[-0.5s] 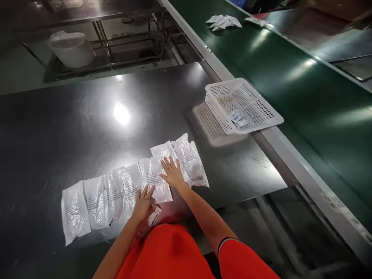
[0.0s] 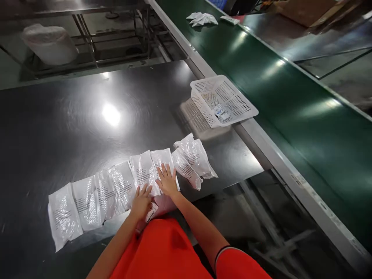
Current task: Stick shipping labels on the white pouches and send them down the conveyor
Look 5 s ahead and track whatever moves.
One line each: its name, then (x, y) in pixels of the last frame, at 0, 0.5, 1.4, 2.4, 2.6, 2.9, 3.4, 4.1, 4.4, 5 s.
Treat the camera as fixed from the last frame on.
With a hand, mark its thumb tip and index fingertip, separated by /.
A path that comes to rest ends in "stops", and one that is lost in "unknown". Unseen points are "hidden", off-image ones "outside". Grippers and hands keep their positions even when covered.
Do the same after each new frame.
white plastic pouch: (186, 169) (184, 160) (184, 165) (186, 166) (185, 165) (185, 164) (182, 166) stops
white plastic pouch: (193, 153) (193, 153) (193, 153) (193, 153) (193, 153) (193, 153) (192, 146) (193, 160) stops
stack of shipping labels: (151, 212) (164, 206) (198, 196) (197, 196) (200, 198) (203, 200) (204, 199) (207, 196) (209, 194) (207, 197)
left hand: (150, 204)/(153, 200) (160, 201)/(160, 207) (193, 190)/(193, 193) (194, 192)/(194, 194) (197, 194)/(196, 196) (198, 197)/(200, 197) unknown
right hand: (157, 179)/(157, 168) (182, 173)/(186, 164) (193, 170)/(188, 172) (198, 181)/(201, 183) (196, 180)/(194, 179) (186, 171)/(181, 162) (196, 150)/(199, 142) (195, 164)/(192, 154) (199, 157)/(196, 150) (223, 153)/(221, 147)

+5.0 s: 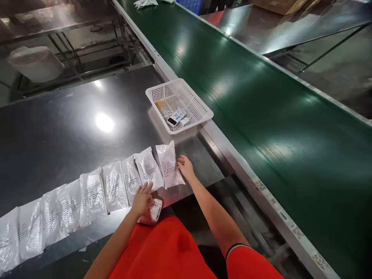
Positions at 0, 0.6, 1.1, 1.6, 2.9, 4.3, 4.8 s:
stack of shipping labels: (153, 211) (150, 228) (162, 210) (176, 199) (160, 203) (160, 219) (137, 225)
left hand: (153, 201)/(152, 206) (146, 224)/(147, 230) (160, 211)/(163, 214) (174, 197)/(177, 200) (164, 217)/(166, 214) (165, 230)/(169, 234) (142, 240)/(145, 235)
right hand: (178, 161)/(178, 154) (168, 168)/(169, 158) (167, 160)/(165, 150) (175, 177)/(168, 176) (165, 173)/(164, 162) (143, 169)/(142, 160) (151, 175)/(154, 162)

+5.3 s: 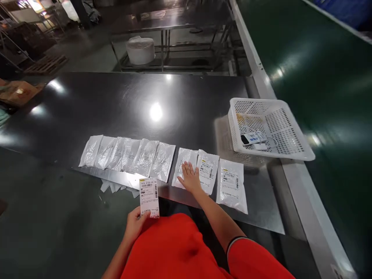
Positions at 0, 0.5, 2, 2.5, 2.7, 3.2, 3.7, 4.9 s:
stack of shipping labels: (149, 198) (181, 193) (165, 195) (152, 196) (152, 195) (155, 183) (143, 191) (134, 174)
left hand: (150, 210)/(152, 208) (179, 205)/(181, 207) (165, 207)/(167, 205) (150, 210)/(155, 207) (150, 204)/(151, 196) (153, 180)/(151, 187) (142, 198)/(146, 201) (133, 166)/(137, 173)
right hand: (178, 174)/(180, 164) (185, 178)/(183, 178) (182, 170)/(180, 163) (156, 177)/(156, 172) (153, 184)/(153, 183) (164, 156)/(163, 157) (155, 155)/(158, 149) (142, 152)/(142, 154)

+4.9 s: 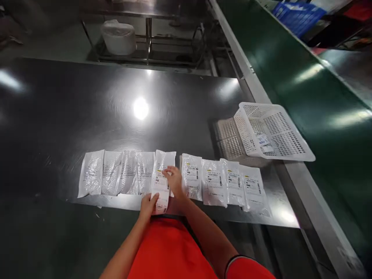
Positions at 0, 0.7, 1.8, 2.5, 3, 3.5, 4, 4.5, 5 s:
white plastic pouch: (144, 172) (144, 172) (144, 172) (147, 171) (147, 179) (155, 176) (160, 177) stops
white plastic pouch: (164, 170) (168, 168) (172, 174) stops
stack of shipping labels: (160, 201) (145, 202) (138, 203) (140, 210) (116, 218) (104, 216) (107, 210) (123, 202) (113, 213)
left hand: (158, 193)/(161, 197) (146, 217)/(148, 216) (137, 197)/(140, 198) (145, 223)/(147, 222) (119, 232)/(122, 229) (102, 231)/(110, 227) (104, 212)/(108, 206) (119, 208)/(125, 211) (109, 225)/(114, 224)
right hand: (162, 170)/(163, 172) (157, 170)/(160, 161) (139, 191)/(139, 192) (139, 168)/(141, 159) (138, 174)/(136, 165) (140, 173)/(142, 169) (107, 205)/(108, 205) (127, 157)/(128, 159) (121, 170)/(122, 160)

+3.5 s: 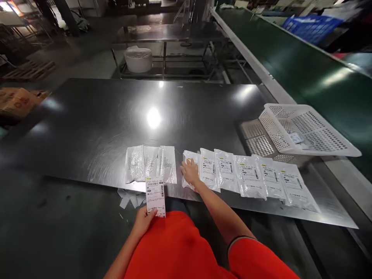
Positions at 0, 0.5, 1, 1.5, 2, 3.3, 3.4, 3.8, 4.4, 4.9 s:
white plastic pouch: (151, 162) (151, 162) (151, 162) (151, 162) (151, 162) (151, 162) (151, 162) (151, 162) (166, 166) (164, 164)
white plastic pouch: (167, 164) (167, 164) (167, 164) (167, 161) (182, 166) stops
stack of shipping labels: (155, 197) (161, 190) (165, 189) (158, 198) (140, 197) (161, 186) (161, 184) (164, 187) (153, 195) (144, 193)
left hand: (157, 208)/(160, 207) (159, 190)/(158, 189) (165, 193)/(166, 198) (159, 206)/(160, 208) (142, 207)/(143, 205) (158, 195)/(155, 185) (159, 187)/(155, 179) (162, 182)/(163, 187) (155, 205)/(156, 206) (144, 204)/(146, 201)
right hand: (179, 165)/(178, 163) (161, 185)/(161, 185) (164, 152)/(164, 154) (158, 163)/(158, 156) (175, 166)/(178, 158) (162, 172)/(162, 173) (162, 175)/(162, 176) (167, 159)/(166, 161) (155, 171)/(157, 161) (154, 180)/(151, 178)

